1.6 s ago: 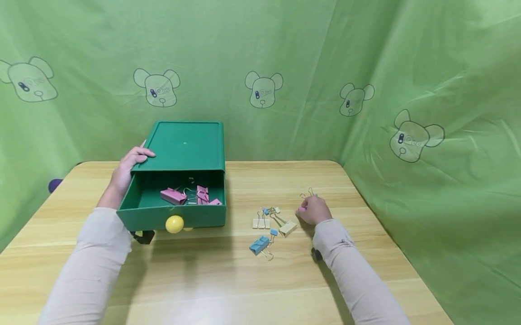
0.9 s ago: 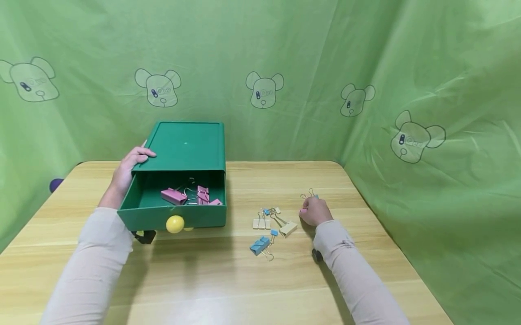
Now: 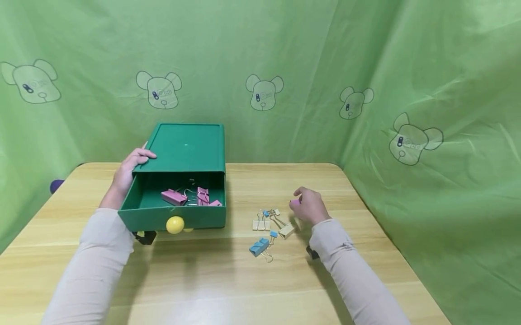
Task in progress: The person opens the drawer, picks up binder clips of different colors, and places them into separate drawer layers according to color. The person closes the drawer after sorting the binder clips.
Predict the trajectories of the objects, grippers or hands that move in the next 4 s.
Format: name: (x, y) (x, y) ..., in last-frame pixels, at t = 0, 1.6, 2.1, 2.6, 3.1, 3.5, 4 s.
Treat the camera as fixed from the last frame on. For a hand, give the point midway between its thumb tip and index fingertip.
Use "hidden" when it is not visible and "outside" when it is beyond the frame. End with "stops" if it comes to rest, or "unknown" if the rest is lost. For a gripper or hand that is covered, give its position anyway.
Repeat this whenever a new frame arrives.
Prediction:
pink binder clip: (295, 202) (263, 179) (255, 178) (249, 173) (242, 171) (235, 171) (229, 169)
right hand: (305, 197) (271, 174) (265, 174) (258, 171) (251, 168) (244, 168) (237, 167)

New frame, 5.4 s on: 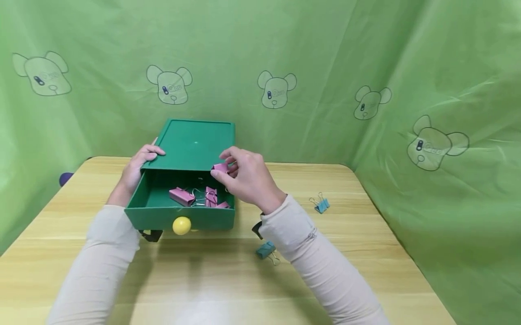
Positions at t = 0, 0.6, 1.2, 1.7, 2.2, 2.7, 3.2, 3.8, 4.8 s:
pink binder clip: (220, 168) (224, 193) (224, 193) (224, 187) hidden hidden hidden hidden hidden
green top drawer with yellow knob: (182, 207) (182, 207) (182, 207) (186, 198) (190, 180) stops
green middle drawer with yellow knob: hidden hidden hidden (192, 208) (192, 208) (192, 208) (193, 203) (189, 225) (188, 232)
left hand: (173, 153) (174, 152) (150, 167) (161, 181) (169, 178) (165, 157) (186, 164) stops
right hand: (230, 166) (234, 165) (256, 172) (247, 182) (245, 172) (227, 195) (203, 212) (201, 247) (219, 262)

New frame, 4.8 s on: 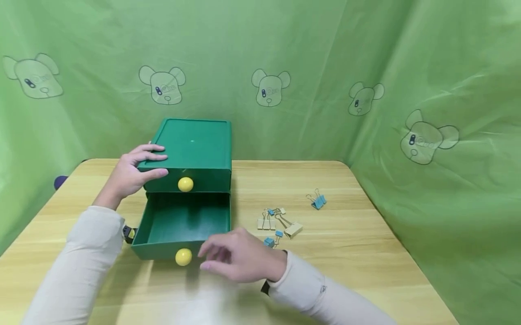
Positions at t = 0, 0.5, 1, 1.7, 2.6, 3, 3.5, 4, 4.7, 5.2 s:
large pale yellow binder clip: (293, 228) (293, 228) hidden hidden (290, 229) (290, 226) (289, 224) (287, 219) (282, 214) (278, 212)
right hand: (216, 260) (256, 216) (273, 211) (288, 216) (298, 227) (300, 222) (298, 220) (296, 217) (290, 211) (286, 210)

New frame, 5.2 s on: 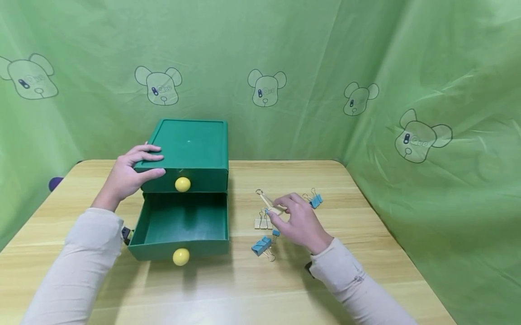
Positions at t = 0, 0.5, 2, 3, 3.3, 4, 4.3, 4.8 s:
large pale yellow binder clip: (275, 211) (268, 210) (239, 212) (222, 215) (219, 215) (214, 233) stops
right hand: (283, 209) (278, 207) (250, 212) (233, 215) (228, 216) (229, 210) (239, 205) (253, 198)

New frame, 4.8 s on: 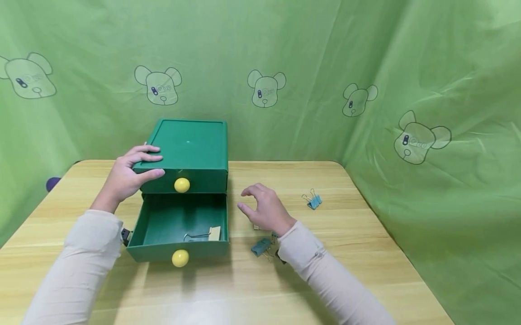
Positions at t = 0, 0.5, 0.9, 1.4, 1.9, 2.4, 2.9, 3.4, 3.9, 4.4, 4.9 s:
large pale yellow binder clip: (257, 226) (257, 226) (257, 226) (257, 226) (261, 224) (259, 224) (259, 219) (256, 215) (251, 213) (244, 210) (240, 208)
right hand: (253, 199) (265, 201) (272, 208) (274, 217) (274, 219) (276, 223) (275, 219) (272, 217) (268, 214) (263, 212) (259, 210)

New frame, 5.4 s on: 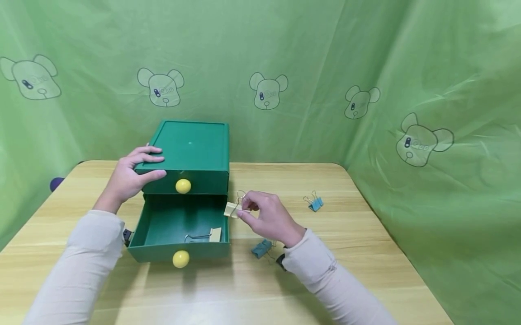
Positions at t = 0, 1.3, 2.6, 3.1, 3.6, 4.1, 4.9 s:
large pale yellow binder clip: (234, 210) (214, 216) (197, 232) stops
right hand: (253, 211) (233, 215) (249, 204) (265, 199) (281, 203) (292, 213) (297, 217)

